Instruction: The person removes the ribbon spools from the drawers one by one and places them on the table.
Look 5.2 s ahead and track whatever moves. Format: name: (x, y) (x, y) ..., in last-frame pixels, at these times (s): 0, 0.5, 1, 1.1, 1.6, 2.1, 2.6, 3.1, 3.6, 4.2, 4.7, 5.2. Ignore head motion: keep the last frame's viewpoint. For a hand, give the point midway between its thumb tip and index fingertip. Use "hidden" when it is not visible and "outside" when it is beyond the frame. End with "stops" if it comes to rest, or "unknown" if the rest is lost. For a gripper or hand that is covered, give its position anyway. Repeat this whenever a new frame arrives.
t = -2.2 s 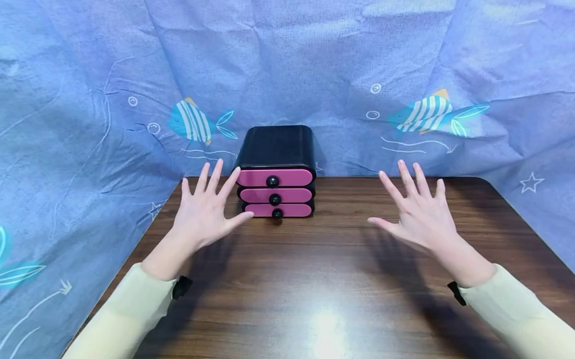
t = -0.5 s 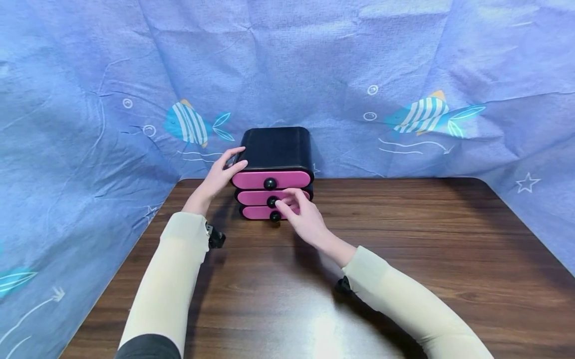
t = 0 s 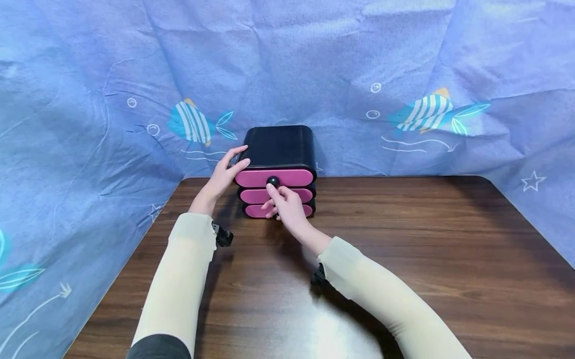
pink drawer with black knob: (274, 177) (274, 178) (273, 183) (273, 185) (272, 196) (270, 202) stops
cream ribbon spool: hidden hidden (293, 181) (293, 181) (293, 181) (293, 181) (293, 181) (293, 181) (293, 181) (293, 181) (293, 188) (288, 196)
right hand: (268, 192) (267, 185) (266, 193) (265, 195) (262, 215) (260, 234) (262, 240) (274, 248) (294, 192) (284, 192) (285, 197) (283, 203)

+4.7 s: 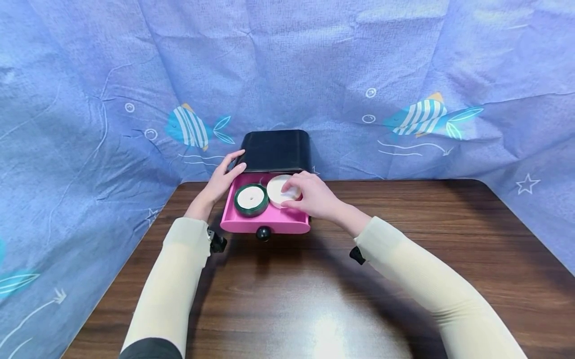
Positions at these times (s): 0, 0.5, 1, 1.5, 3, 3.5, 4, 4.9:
cream ribbon spool: (284, 190) (280, 198) (280, 199) (279, 200) (289, 181) (315, 170) (336, 174) (347, 188)
right hand: (282, 200) (279, 206) (277, 197) (278, 200) (288, 181) (315, 169) (335, 174) (347, 188)

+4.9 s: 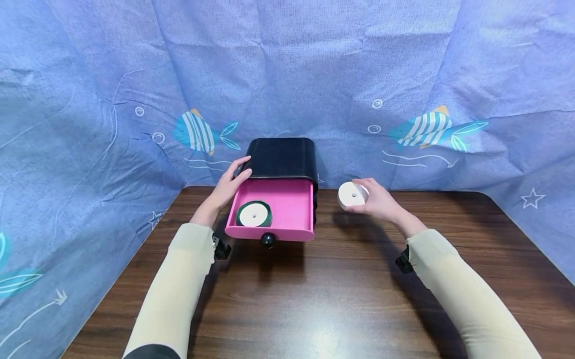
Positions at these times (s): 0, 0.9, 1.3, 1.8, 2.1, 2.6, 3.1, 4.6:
cream ribbon spool: (353, 195) (351, 214) stops
right hand: (352, 196) (350, 215) (350, 216) (354, 208) (351, 196) (327, 197) (288, 205) (252, 211)

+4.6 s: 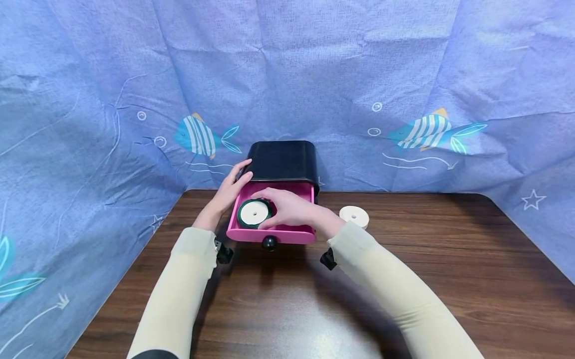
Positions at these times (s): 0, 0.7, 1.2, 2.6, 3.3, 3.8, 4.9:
dark green ribbon spool: (255, 214) (256, 214) (258, 211) (321, 199) (359, 203) (381, 203) (387, 218)
right hand: (253, 214) (252, 215) (254, 211) (320, 201) (360, 204) (382, 202) (386, 217)

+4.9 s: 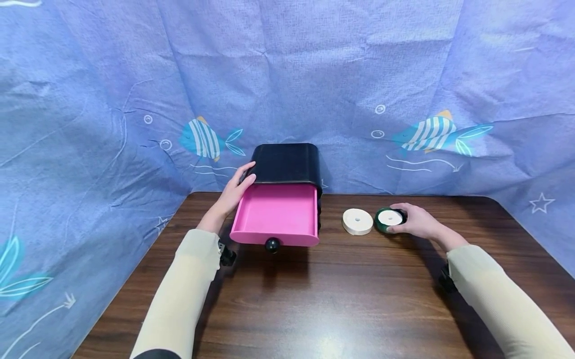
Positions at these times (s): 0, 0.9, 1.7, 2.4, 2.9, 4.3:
pink drawer with black knob: (276, 216) (276, 216) (276, 216) (276, 216) (276, 216) (279, 205)
right hand: (390, 219) (390, 219) (336, 246) (278, 266) (265, 256) (271, 223)

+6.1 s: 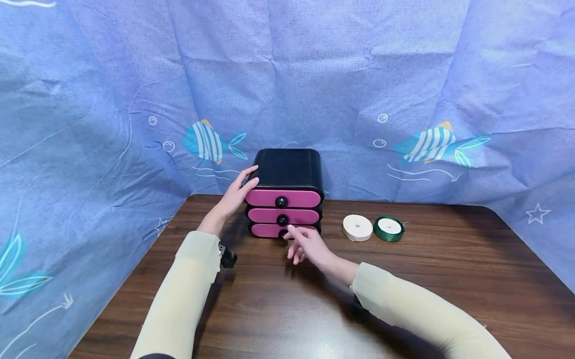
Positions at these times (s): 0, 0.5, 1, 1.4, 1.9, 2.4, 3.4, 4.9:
pink drawer with black knob: (283, 216) (283, 216) (283, 218) (283, 224) (281, 230) (281, 232) (279, 240) (279, 241)
right hand: (285, 233) (279, 225) (277, 226) (275, 232) (272, 249) (271, 253) (269, 271) (300, 230)

